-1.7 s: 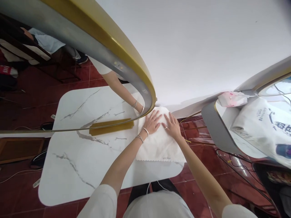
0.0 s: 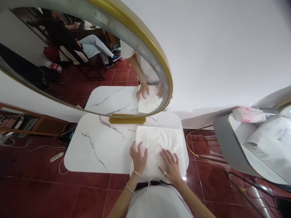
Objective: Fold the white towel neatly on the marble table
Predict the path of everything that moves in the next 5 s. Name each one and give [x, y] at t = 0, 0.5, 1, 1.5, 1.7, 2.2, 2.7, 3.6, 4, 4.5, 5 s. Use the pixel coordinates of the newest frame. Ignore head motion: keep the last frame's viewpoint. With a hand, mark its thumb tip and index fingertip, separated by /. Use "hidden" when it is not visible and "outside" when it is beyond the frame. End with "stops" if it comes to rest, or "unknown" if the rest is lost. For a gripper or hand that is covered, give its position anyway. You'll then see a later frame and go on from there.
white towel: [157, 153] [149, 146] [127, 144] [107, 140] [104, 137] [92, 138] [92, 155] [110, 157] [125, 145] [144, 158] [136, 155]
left hand: [145, 149]/[141, 142] [132, 126]/[132, 123] [124, 131]/[121, 123] [102, 122]/[102, 120] [102, 118]/[102, 114] [84, 126]/[80, 122] [84, 161]/[77, 153] [103, 157]/[102, 149] [122, 135]/[123, 127] [143, 148]/[146, 139] [132, 152]/[134, 143]
right hand: [158, 165]/[160, 152] [159, 134]/[158, 133] [128, 133]/[131, 123] [107, 128]/[109, 120] [104, 124]/[107, 115] [86, 131]/[85, 123] [84, 161]/[81, 154] [104, 178]/[101, 158] [121, 145]/[120, 132] [143, 157]/[142, 145] [133, 164]/[130, 149]

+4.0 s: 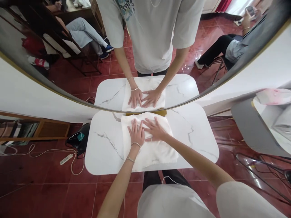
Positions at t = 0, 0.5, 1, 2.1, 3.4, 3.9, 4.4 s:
white towel: [148, 140] [171, 151] [162, 149] [190, 159] [192, 157] [199, 56] [174, 85]
left hand: [142, 130]/[141, 122] [168, 142]/[170, 132] [156, 147]/[157, 138] [178, 138]/[182, 138] [157, 133]/[152, 138] unknown
right hand: [144, 141]/[140, 128] [169, 151]/[166, 139] [161, 160]/[155, 145] [191, 140]/[189, 139] [236, 132]/[233, 134] [275, 65]/[269, 61] [186, 98]/[194, 86]

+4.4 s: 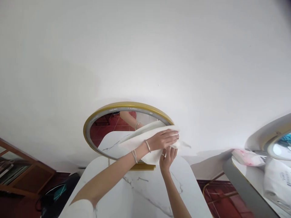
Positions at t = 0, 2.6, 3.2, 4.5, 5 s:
white towel: [154, 140] [145, 163] [143, 123] [124, 168] [109, 133]
left hand: [170, 142]/[178, 143] [136, 161]/[139, 160] [140, 108]/[143, 101] [112, 161]/[114, 165] [89, 134]/[90, 128]

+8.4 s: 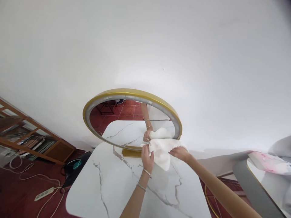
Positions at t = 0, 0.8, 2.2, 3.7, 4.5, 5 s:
white towel: [163, 150] [168, 166] [154, 183] [164, 185] [166, 208] [172, 197]
left hand: [152, 149]/[151, 148] [160, 178]/[164, 175] [143, 173]/[149, 178] [131, 165]/[131, 170] [125, 178]/[128, 175] [158, 169]/[158, 159]

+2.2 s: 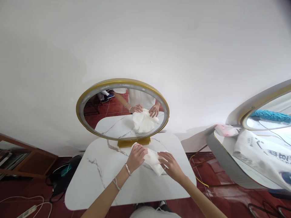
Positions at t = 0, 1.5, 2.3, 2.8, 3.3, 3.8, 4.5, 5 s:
white towel: [151, 159] [160, 154] [164, 165] [166, 170] [163, 158] [164, 154] [173, 170] [170, 153]
left hand: [141, 153]/[147, 155] [131, 146]/[132, 151] [129, 154]/[131, 152] [152, 153]/[151, 144] [155, 141]/[151, 137] [159, 138]/[159, 133] [168, 164]/[167, 153] [170, 154]/[168, 143]
right hand: [162, 162]/[158, 162] [188, 143]/[187, 146] [203, 149]/[207, 147] [164, 157]/[163, 149] [158, 150]/[156, 141] [161, 139]/[158, 135] [177, 165]/[177, 153] [173, 151]/[173, 142]

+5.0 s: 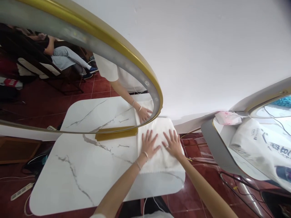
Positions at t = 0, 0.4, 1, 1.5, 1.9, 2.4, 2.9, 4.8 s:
white towel: [159, 145] [159, 150] [159, 170] [146, 158] [132, 159] [103, 162] [94, 152] [116, 161]
left hand: [160, 146]/[158, 134] [161, 159]/[159, 144] [149, 166]/[146, 154] [133, 139]/[133, 134] [125, 146]/[121, 137] [91, 150]/[93, 140] [85, 134]/[87, 131] [104, 165]/[100, 157]
right hand: [163, 142]/[164, 133] [166, 147]/[163, 139] [158, 180]/[159, 166] [147, 150]/[151, 140] [131, 147]/[135, 136] [98, 151]/[99, 139] [87, 137]/[92, 130] [114, 174]/[105, 169]

